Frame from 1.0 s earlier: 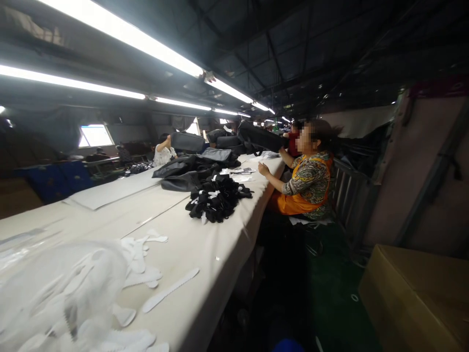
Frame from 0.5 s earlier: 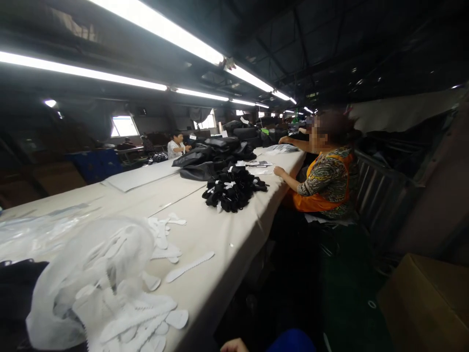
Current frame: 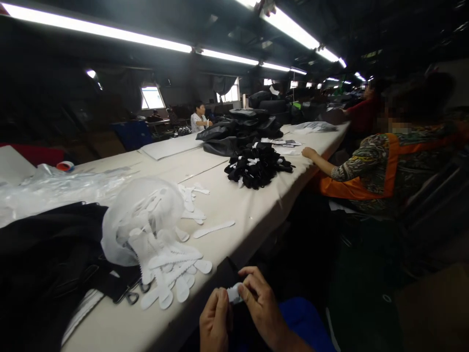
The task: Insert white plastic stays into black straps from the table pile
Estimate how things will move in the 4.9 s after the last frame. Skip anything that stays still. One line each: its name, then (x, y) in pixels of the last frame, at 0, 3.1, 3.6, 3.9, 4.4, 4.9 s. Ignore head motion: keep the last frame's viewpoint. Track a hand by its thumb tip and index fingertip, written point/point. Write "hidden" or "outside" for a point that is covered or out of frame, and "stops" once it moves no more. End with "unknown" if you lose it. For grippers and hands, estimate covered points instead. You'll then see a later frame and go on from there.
black webbing strap: hidden outside outside (264, 309) (228, 280) (245, 286)
right hand: (240, 283)/(241, 294) (215, 282)/(207, 267) (182, 329)/(181, 346) (245, 232)/(248, 235) (251, 272)/(250, 266) (253, 258)/(245, 260)

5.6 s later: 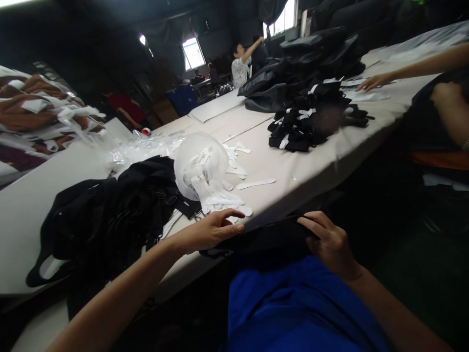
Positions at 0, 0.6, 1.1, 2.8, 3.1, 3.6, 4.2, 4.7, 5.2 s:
black webbing strap: (264, 238) (244, 218) (231, 222) hidden (267, 229) (283, 230) (293, 214) (281, 234) (275, 236)
left hand: (245, 225)/(248, 220) (255, 193)/(243, 192) (264, 189)/(245, 188) unknown
right hand: (305, 230)/(297, 221) (281, 244)/(278, 240) (275, 251)/(275, 228) (326, 235)/(323, 229) (274, 246)/(270, 213) (287, 205)/(275, 198) (297, 169)/(286, 167) (308, 211)/(303, 199) (279, 244)/(271, 237)

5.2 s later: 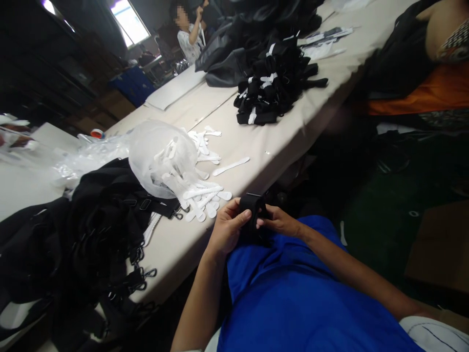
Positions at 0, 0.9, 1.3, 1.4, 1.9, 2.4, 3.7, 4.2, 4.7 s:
black webbing strap: (251, 213) (259, 213) (240, 221) (232, 226) (225, 238) (246, 217) (203, 233) (207, 225) (211, 217)
white plastic stay: (231, 165) (231, 165) (231, 165) (231, 165) (233, 172) (228, 211) (227, 172) (230, 177) (233, 190)
left hand: (253, 211)/(251, 206) (251, 214)/(256, 201) (239, 221)/(248, 215) (227, 229)/(238, 225) (218, 243)/(227, 236) (238, 229)/(235, 217) (199, 242)/(209, 240) unknown
right hand: (257, 220)/(250, 214) (251, 220)/(247, 210) (237, 215)/(232, 209) (231, 199)/(226, 198) (235, 175)/(236, 175) (250, 225)/(256, 230) (231, 177)/(241, 176) (235, 180)/(237, 179) (226, 175)/(234, 183)

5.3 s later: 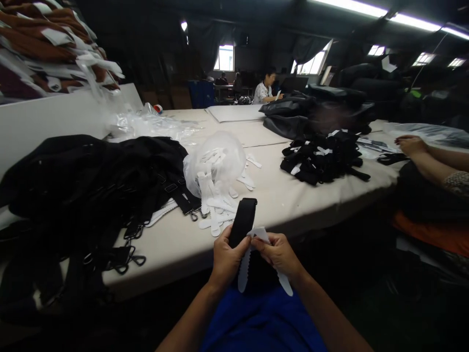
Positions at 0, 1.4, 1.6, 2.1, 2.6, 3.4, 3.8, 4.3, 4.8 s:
black webbing strap: (242, 227) (260, 247) (268, 259) (256, 257) (258, 264) (253, 315) (250, 325) (256, 335) (246, 344)
white plastic stay: (273, 258) (265, 260) (267, 274) (258, 266) (256, 262) (259, 292) (258, 300) (261, 319) (258, 326)
white plastic stay: (245, 266) (251, 204) stops
left hand: (251, 236)/(244, 227) (250, 257)/(251, 250) (260, 266)/(256, 253) (254, 265)/(253, 258) (255, 268)/(252, 248) (253, 297)/(257, 306) (250, 295)/(251, 297) (254, 312)/(254, 317) (246, 327)/(253, 327)

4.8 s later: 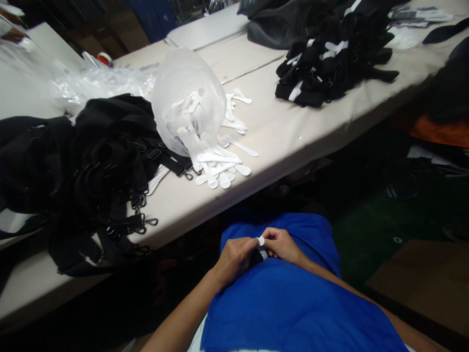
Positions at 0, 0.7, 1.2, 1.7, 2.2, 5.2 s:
black webbing strap: (256, 256) (249, 256) (248, 256) (251, 246) (268, 202) hidden
white plastic stay: (262, 245) (257, 251) (254, 248) (249, 238) (257, 212) hidden
left hand: (255, 247)/(261, 245) (256, 250)/(252, 249) (249, 242)/(250, 246) (242, 232)/(245, 235) (249, 209)/(248, 215) outside
right hand: (256, 240)/(262, 243) (253, 247)/(256, 246) (253, 241)/(256, 244) (246, 232)/(253, 239) (261, 213)/(264, 222) unknown

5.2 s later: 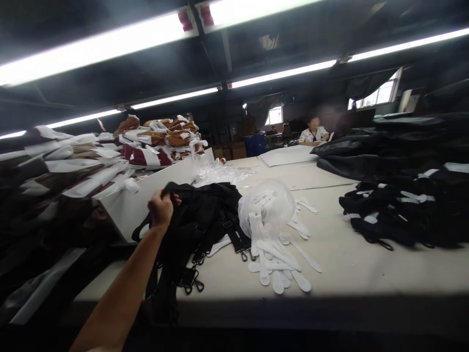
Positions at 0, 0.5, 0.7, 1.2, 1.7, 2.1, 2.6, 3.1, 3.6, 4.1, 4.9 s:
black webbing strap: (171, 198) (222, 226) (250, 241) (364, 303) (372, 330) outside outside (350, 345) (345, 324) (371, 337) (368, 330)

